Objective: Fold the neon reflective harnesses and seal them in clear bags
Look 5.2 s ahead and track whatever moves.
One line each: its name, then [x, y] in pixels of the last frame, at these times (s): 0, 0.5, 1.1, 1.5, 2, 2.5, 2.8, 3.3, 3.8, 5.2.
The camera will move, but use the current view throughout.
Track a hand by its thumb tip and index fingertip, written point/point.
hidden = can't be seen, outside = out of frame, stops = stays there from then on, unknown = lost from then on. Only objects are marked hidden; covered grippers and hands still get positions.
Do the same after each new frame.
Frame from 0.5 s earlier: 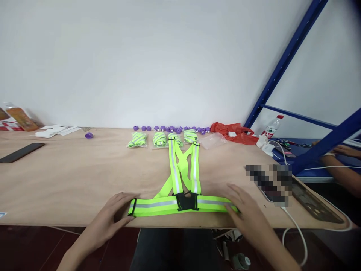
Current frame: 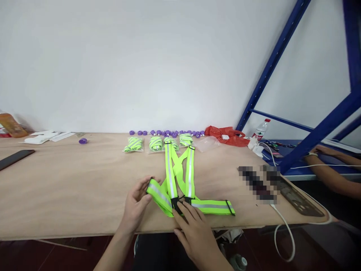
neon reflective harness: [180, 184] [179, 181] [180, 183] [179, 182] [178, 182] [178, 183] [178, 185] [180, 194] [181, 192] [186, 194]
left hand: [153, 194]/[153, 179] [198, 209]/[199, 194] [210, 234]/[206, 206] [203, 238]/[197, 218] [187, 238]/[194, 239] [179, 228]/[185, 209] [181, 233]/[185, 209] [171, 228]/[184, 223] [176, 205]/[182, 200] [177, 212]/[180, 203]
right hand: [177, 227]/[170, 212] [198, 234]/[189, 225] [224, 200]/[219, 186] [172, 218]/[166, 204] [177, 219]/[171, 204] [181, 220]/[175, 206] [192, 222]/[187, 212] [203, 229]/[192, 223] [196, 205]/[188, 200] [195, 212]/[191, 208]

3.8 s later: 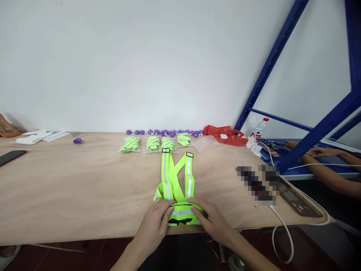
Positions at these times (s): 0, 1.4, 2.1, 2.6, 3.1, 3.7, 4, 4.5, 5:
neon reflective harness: [178, 193] [183, 195] [185, 190] [184, 217] [186, 199] [185, 195] [187, 197] [185, 218] [189, 203]
left hand: [172, 207]/[178, 202] [173, 214]/[176, 205] [176, 197]/[180, 191] [176, 248]/[185, 222] [183, 197]/[174, 201] [186, 203]/[180, 185] [185, 195]/[180, 187] [180, 238]/[180, 208] [182, 192]/[176, 185]
right hand: [193, 208]/[185, 202] [192, 215]/[188, 210] [191, 198]/[188, 195] [205, 240]/[187, 220] [195, 199]/[191, 192] [193, 199]/[192, 191] [192, 210]/[192, 195] [196, 237]/[191, 213] [196, 199]/[198, 200]

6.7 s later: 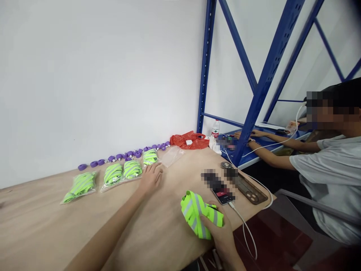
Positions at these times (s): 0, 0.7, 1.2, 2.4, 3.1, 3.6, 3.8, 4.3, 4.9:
neon reflective harness: [200, 215] [202, 216] [185, 223] [180, 198] [179, 247] [188, 242] [207, 217] [185, 208] [196, 213]
clear zip bag: [171, 157] [182, 163] [182, 190] [168, 190] [157, 219] [161, 211] [162, 198] [161, 197] [169, 204]
left hand: [161, 176]/[164, 173] [174, 160]/[174, 158] [180, 183]/[178, 184] [164, 184]/[165, 176] [142, 253]/[188, 187] [154, 229]/[186, 184] [165, 215]/[182, 177] [170, 213]/[183, 175] [181, 221]/[185, 200]
right hand: [200, 213]/[206, 205] [204, 215]/[209, 207] [191, 230]/[185, 199] [192, 210]/[171, 192] [190, 257]/[178, 238] [197, 262]/[185, 203] [209, 225]/[202, 192] [202, 218]/[176, 214] [196, 219]/[195, 203]

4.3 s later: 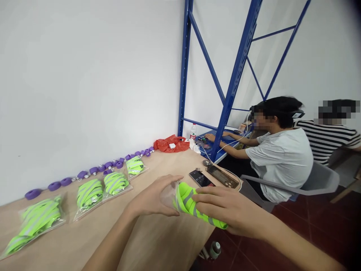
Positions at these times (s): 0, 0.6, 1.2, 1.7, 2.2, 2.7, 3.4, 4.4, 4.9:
neon reflective harness: [196, 205] [202, 207] [194, 203] [190, 197] [177, 194] [175, 198] [181, 195] stops
clear zip bag: [162, 203] [172, 207] [185, 208] [183, 200] [176, 196] [174, 197] [181, 195] stops
left hand: [178, 215]/[182, 176] [190, 219]/[188, 200] [194, 213]/[197, 204] [192, 205]/[193, 187] [188, 191]/[185, 182] [176, 178]/[180, 177] [170, 187]/[169, 188] [167, 185]/[167, 187] [169, 181]/[170, 187]
right hand: [211, 210]/[191, 212] [203, 213]/[200, 199] [195, 206]/[195, 193] [195, 205]/[192, 190] [189, 195]/[183, 187] [190, 177]/[189, 179] [194, 183]/[193, 183] [189, 186]/[188, 187] [240, 150]/[245, 157]

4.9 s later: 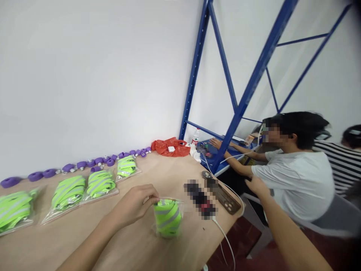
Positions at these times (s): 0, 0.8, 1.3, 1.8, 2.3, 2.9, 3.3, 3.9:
neon reflective harness: [168, 218] [169, 216] [163, 222] [161, 224] [162, 222] [162, 223] [161, 223] [159, 225]
clear zip bag: [168, 217] [169, 216] [163, 221] [161, 223] [161, 221] [162, 222] [161, 222] [159, 224]
left hand: [158, 195]/[158, 202] [159, 201]/[159, 206] [165, 205]/[165, 205] [164, 203]/[165, 206] [160, 203]/[160, 203] [154, 203]/[154, 205] [158, 204]/[156, 206] [159, 205]/[158, 207]
right hand: [247, 166]/[253, 176] [196, 203]/[194, 190] [171, 203]/[168, 206] [173, 201]/[171, 204] [172, 203]/[172, 204] [173, 203]/[173, 204] [170, 203]/[168, 204] [175, 204]/[175, 207]

